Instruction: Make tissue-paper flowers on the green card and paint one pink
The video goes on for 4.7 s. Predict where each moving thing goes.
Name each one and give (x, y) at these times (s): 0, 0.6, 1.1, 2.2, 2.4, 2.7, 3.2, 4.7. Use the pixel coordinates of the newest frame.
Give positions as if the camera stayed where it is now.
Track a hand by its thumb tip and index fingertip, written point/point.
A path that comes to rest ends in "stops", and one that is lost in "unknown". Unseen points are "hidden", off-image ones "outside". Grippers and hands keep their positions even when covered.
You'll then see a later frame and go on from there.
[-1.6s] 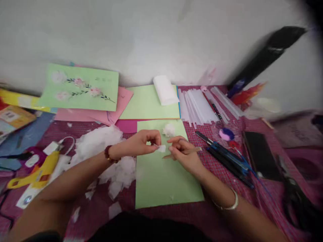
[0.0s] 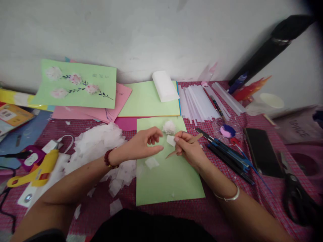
wooden craft stick: (185, 146) (189, 138) (190, 134) (183, 141) (182, 141) (197, 139) (198, 139) (179, 148)
small white tissue square: (171, 141) (163, 118) (166, 136) (167, 130) (167, 130) hidden hidden hidden
left hand: (161, 149)/(162, 141) (162, 120)/(162, 120) (163, 137)/(165, 138) (161, 136)/(166, 130) (162, 136)/(166, 131) (162, 135)/(161, 135) (154, 149)/(151, 151) (157, 136)/(160, 137)
right hand: (172, 138)/(175, 142) (184, 133)/(183, 133) (185, 127)/(185, 128) (180, 141)/(174, 142) (179, 142)/(173, 142) (195, 130)/(193, 128) (192, 128)/(190, 129) (175, 145)/(169, 144)

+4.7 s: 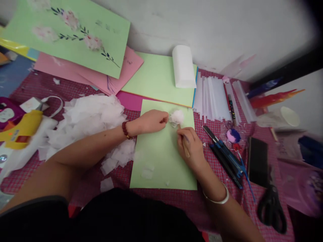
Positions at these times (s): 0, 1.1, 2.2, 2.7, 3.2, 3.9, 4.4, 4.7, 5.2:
wooden craft stick: (184, 142) (192, 137) (195, 134) (198, 132) (200, 131) (197, 135) (186, 134) (201, 130) (188, 136)
small white tissue square: (147, 173) (147, 173) (147, 173) (159, 157) (168, 129) (176, 118) (172, 115) hidden hidden
left hand: (162, 124)/(164, 126) (162, 122)/(164, 125) (153, 163)/(160, 165) (154, 158)/(155, 160) (168, 129)/(169, 129) (169, 121)/(171, 124) (169, 113)/(172, 113) (163, 82)/(162, 84) (175, 47)/(176, 72)
right hand: (180, 137)/(174, 135) (191, 135)/(187, 134) (197, 126)/(193, 128) (198, 126)/(193, 127) (203, 125)/(198, 126) (200, 130)/(193, 129) (182, 137)/(176, 135) (211, 126)/(204, 128) (189, 130)/(184, 132)

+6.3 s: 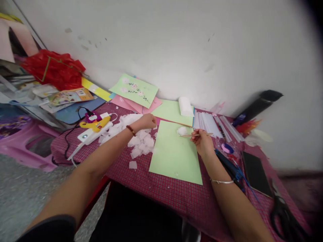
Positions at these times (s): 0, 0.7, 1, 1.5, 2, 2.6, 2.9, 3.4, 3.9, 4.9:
wooden craft stick: (198, 135) (192, 134) (193, 134) (194, 134) (194, 135) (183, 143) (198, 136) (191, 140) (193, 137) (194, 136)
small white tissue square: (154, 128) (180, 127) (175, 132) (179, 133) (182, 130) hidden hidden hidden hidden hidden
small white tissue square: hidden hidden hidden hidden hidden hidden hidden hidden (169, 128) (181, 129)
left hand: (153, 126)/(152, 127) (179, 125)/(177, 125) (174, 130)/(174, 130) (176, 132)/(177, 133) (177, 132)/(180, 133) (175, 128)/(175, 129) (173, 124)/(174, 124) (157, 132)/(157, 131) (168, 128)/(167, 128) (176, 132)/(178, 132)
right hand: (198, 128)/(196, 130) (195, 128)/(193, 130) (198, 130)/(195, 131) (197, 130)/(195, 131) (197, 132)/(195, 133) (182, 142)/(177, 142) (199, 135)/(195, 134) (194, 133)/(191, 135) (194, 133)/(192, 134) (199, 133)/(194, 133)

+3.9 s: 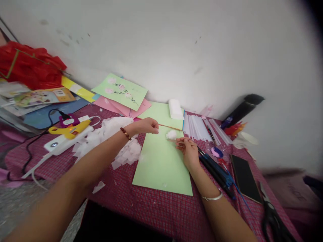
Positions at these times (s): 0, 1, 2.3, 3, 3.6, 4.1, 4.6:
wooden craft stick: (183, 143) (184, 142) (184, 143) (175, 145) (171, 149) (182, 146) (182, 146)
small white tissue square: (157, 133) (171, 134) (167, 133) (168, 135) (169, 136) hidden hidden
left hand: (156, 134)/(155, 133) (165, 137)/(168, 138) (164, 132)/(166, 131) (163, 138)/(163, 139) (166, 138)/(165, 137) (166, 129)/(168, 128) (162, 132)/(159, 131)
right hand: (184, 139)/(181, 140) (188, 138)/(184, 139) (191, 141)/(185, 142) (175, 145)/(170, 146) (169, 150)/(165, 150) (186, 140)/(181, 144) (184, 139)/(181, 143)

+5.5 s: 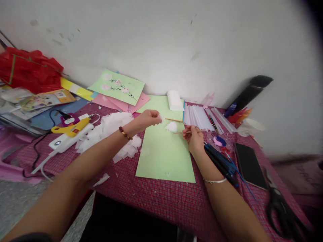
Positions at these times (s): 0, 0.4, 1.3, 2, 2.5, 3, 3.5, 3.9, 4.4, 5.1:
wooden craft stick: (188, 132) (185, 129) (186, 131) (175, 138) (185, 133) (183, 132) (195, 132) (191, 132) (183, 132) (186, 134)
small white tissue square: (161, 118) (171, 123) (173, 126) (166, 124) (166, 124) (171, 125) (168, 123) (174, 126) (171, 125) (171, 124)
left hand: (160, 122)/(157, 122) (169, 125)/(167, 124) (168, 130)/(169, 130) (164, 120)/(163, 122) (164, 122)/(163, 123) (170, 131)/(166, 131) (166, 125)/(165, 124) (169, 130)/(170, 132) (168, 125)/(167, 127) (168, 128)/(168, 128)
right hand: (191, 124)/(188, 128) (188, 122)/(186, 126) (187, 126)/(184, 128) (174, 139)/(167, 136) (186, 131)/(180, 132) (183, 130)/(178, 132) (200, 127)/(195, 129) (194, 127)/(189, 129) (182, 130)/(177, 131) (185, 132)/(179, 133)

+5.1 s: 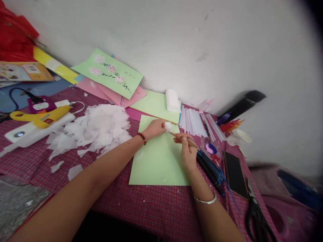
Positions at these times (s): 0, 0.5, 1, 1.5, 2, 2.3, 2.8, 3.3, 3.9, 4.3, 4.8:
wooden craft stick: (183, 139) (191, 147) (163, 186) (159, 186) (147, 197) (111, 208) (183, 153) (180, 157) (207, 152) (204, 152) (203, 147)
green card with white tissue flower: (159, 151) (159, 151) (158, 153) (151, 149) (135, 156) (133, 169) (144, 173) stops
left hand: (163, 130)/(164, 129) (125, 67)/(133, 72) unknown
right hand: (183, 137)/(176, 138) (185, 135)/(182, 140) (158, 185)/(160, 175) (156, 184)/(159, 184) (145, 196)/(150, 196) (110, 211)/(116, 206) (179, 155)/(173, 148) (178, 158)/(170, 155) (204, 138)/(194, 143) (213, 139)/(197, 144) (206, 141)/(193, 147)

